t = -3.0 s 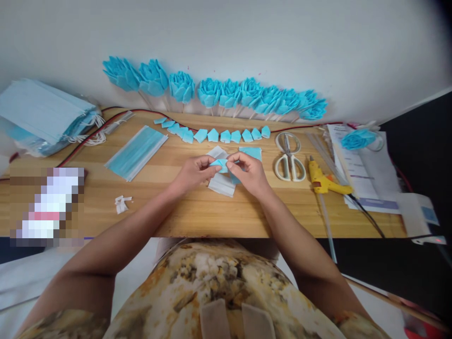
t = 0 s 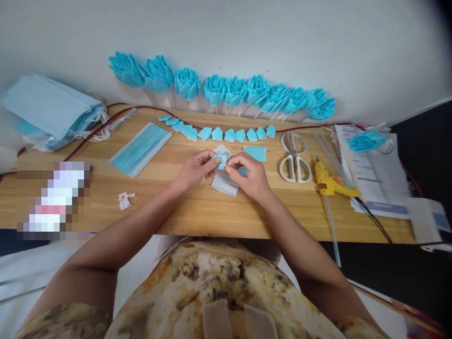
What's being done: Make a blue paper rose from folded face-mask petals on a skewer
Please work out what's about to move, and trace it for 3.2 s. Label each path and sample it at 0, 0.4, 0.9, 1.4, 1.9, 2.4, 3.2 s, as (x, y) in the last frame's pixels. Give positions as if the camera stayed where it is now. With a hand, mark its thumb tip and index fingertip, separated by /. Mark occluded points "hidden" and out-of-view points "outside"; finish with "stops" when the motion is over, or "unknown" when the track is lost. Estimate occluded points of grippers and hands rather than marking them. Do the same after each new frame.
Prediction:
right hand: (228, 167)/(229, 171) (229, 167)/(230, 171) (229, 168)/(230, 171) (230, 164)/(227, 162) (232, 164)/(235, 168) (234, 161)/(237, 165) (226, 165)/(231, 169)

